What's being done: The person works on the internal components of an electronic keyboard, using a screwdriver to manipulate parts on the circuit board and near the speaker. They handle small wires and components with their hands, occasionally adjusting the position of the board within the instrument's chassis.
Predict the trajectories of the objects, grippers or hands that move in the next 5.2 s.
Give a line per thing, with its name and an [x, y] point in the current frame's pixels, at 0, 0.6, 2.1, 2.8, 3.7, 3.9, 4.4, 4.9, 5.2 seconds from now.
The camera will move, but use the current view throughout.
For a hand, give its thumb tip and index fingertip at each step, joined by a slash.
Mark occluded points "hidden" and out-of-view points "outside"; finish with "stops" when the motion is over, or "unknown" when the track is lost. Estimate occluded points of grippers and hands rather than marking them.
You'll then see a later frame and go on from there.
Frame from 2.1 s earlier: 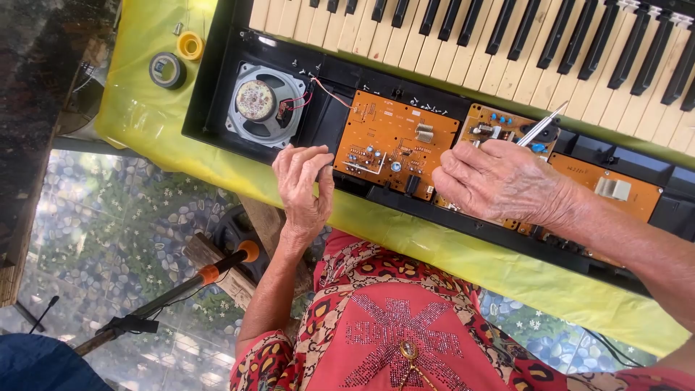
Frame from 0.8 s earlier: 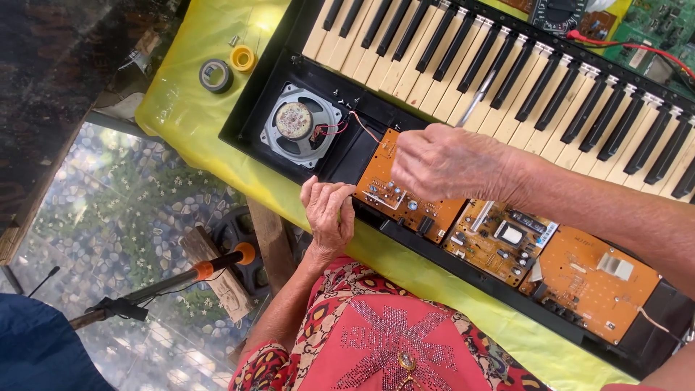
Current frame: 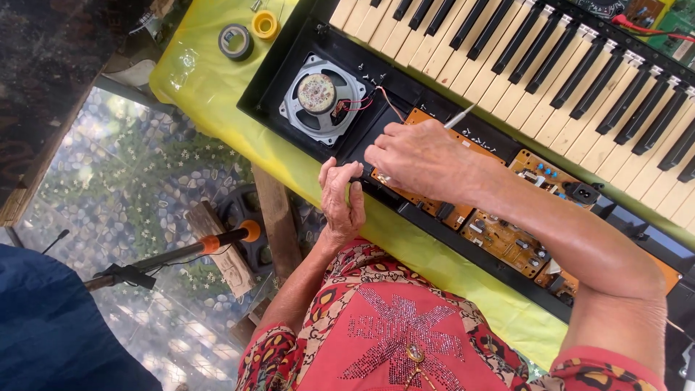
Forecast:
clear-handled screwdriver with brass cap: [447, 126] [422, 134] [411, 145] [417, 148] [416, 152] [371, 154] [374, 162] stops
left hand: [356, 184]/[357, 162] [353, 183]/[352, 162] [348, 183]/[343, 163] [353, 182]/[347, 164] [358, 183]/[356, 167] [366, 184]/[362, 170] [362, 178]/[361, 175] stops
right hand: [388, 176]/[388, 163] [380, 168]/[377, 155] [379, 171]/[382, 164] [381, 171]/[387, 162] [379, 169]/[386, 163] [370, 159]/[377, 157] [365, 174]/[379, 173] stops

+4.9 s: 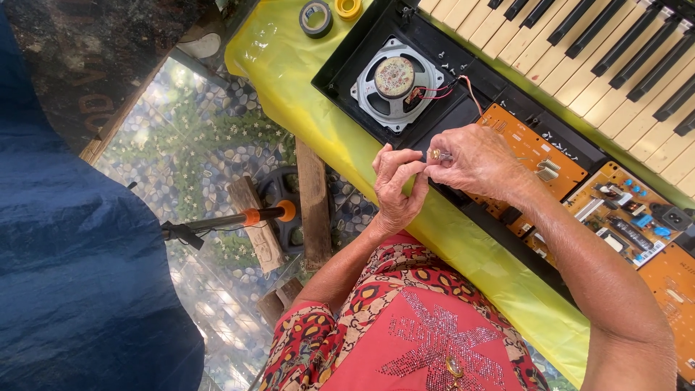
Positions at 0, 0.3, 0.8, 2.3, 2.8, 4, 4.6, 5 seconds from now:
clear-handled screwdriver with brass cap: [441, 155] [437, 158] [484, 146] [486, 150] [488, 151] [474, 177] [469, 184] [466, 184]
left hand: [427, 169]/[426, 169] [429, 171]/[427, 170] [413, 173]/[419, 157] [415, 174]/[422, 160] [417, 173]/[424, 161] [430, 186]/[439, 174] stops
right hand: [430, 168]/[444, 168] [428, 170]/[448, 169] [442, 165]/[452, 165] [445, 165]/[452, 167] [443, 162]/[449, 163] [454, 180]/[457, 167] [452, 185]/[454, 174] [450, 184]/[455, 176]

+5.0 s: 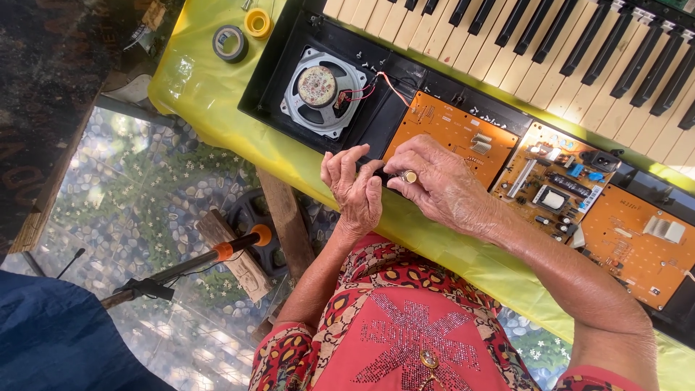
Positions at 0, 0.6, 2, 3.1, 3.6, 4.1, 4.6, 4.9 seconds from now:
clear-handled screwdriver with brass cap: [402, 175] [405, 180] [393, 169] [397, 165] [390, 169] [388, 167] hidden hidden
right hand: [387, 179]/[390, 169] [391, 181]/[392, 176] [391, 169]/[391, 165] [391, 167]/[394, 162] [389, 171]/[393, 164] [389, 168]/[384, 157] [380, 176]/[379, 169] [375, 175]/[367, 170]

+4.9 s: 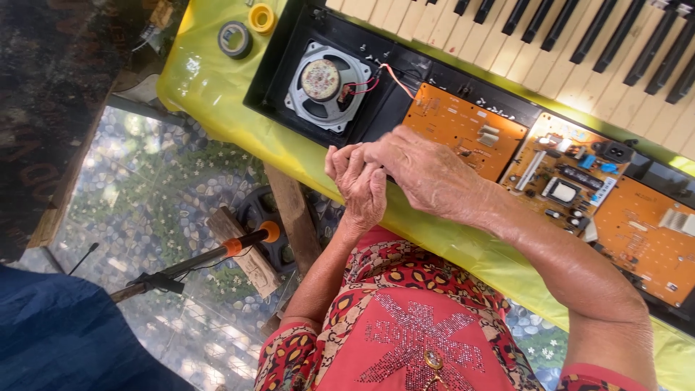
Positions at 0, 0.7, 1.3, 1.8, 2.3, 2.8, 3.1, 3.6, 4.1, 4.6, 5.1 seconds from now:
clear-handled screwdriver with brass cap: hidden hidden [382, 155] [386, 146] [376, 147] [371, 149] [380, 145] [386, 138] [391, 143] stops
left hand: [380, 174]/[384, 171] [381, 173]/[386, 164] [391, 174]/[382, 156] [390, 152]/[402, 146] [390, 148]/[390, 141] [387, 144]/[379, 132] [388, 146]/[372, 131] [383, 141]/[379, 115] [383, 142]/[387, 122] [380, 149]/[387, 129] [383, 149]/[389, 130]
right hand: [379, 166]/[370, 161] [370, 166]/[381, 152] [365, 168]/[391, 147] [471, 288]/[462, 279] [522, 271]/[535, 261] [531, 272]/[536, 266] [532, 270]/[536, 266] [528, 270]/[534, 265] [528, 273]/[534, 268] [530, 265]/[534, 265] [530, 265]/[532, 264]

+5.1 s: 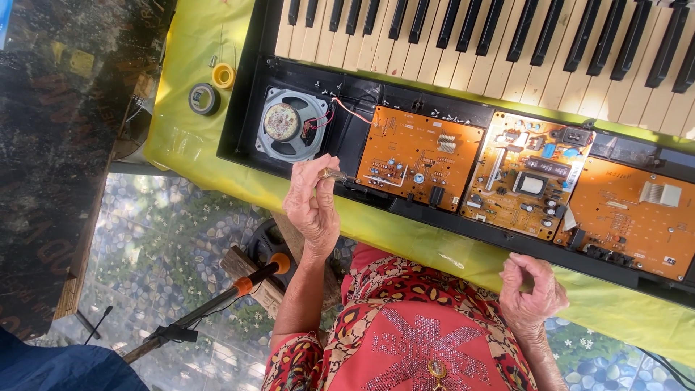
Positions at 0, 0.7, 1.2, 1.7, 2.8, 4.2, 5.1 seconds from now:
left hand: [327, 178]/[329, 160] [328, 182]/[332, 164] [332, 186]/[340, 166] [328, 175]/[344, 164] [344, 190]/[361, 173] [330, 177]/[337, 166] [348, 180]/[352, 178]

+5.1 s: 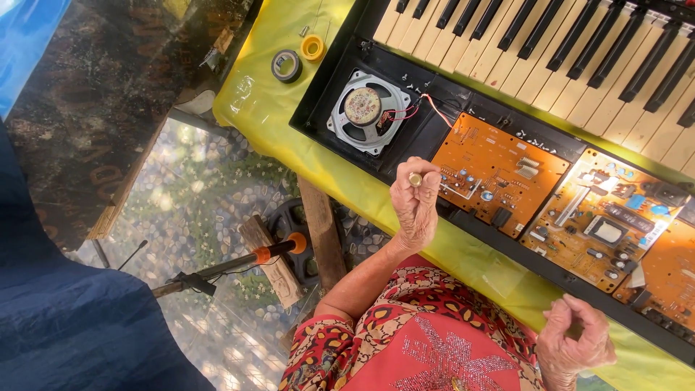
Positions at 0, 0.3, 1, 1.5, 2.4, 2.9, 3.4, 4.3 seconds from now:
clear-handled screwdriver with brass cap: [417, 180] [429, 185] [400, 178] [394, 182] [409, 179] [418, 178] [398, 180] [376, 197]
left hand: [432, 177]/[434, 176] [451, 181]/[453, 190] [422, 166]/[426, 174] [418, 165]/[422, 177] [437, 165]/[439, 175] [447, 159]/[449, 166] [419, 163]/[428, 164] [394, 172]/[402, 181]
right hand: [571, 300]/[573, 299] [567, 300]/[570, 300] [564, 302]/[566, 302] [562, 302]/[565, 302] [562, 302]/[566, 302] [562, 303]/[565, 303] [563, 301]/[564, 302] [668, 315]/[674, 293]

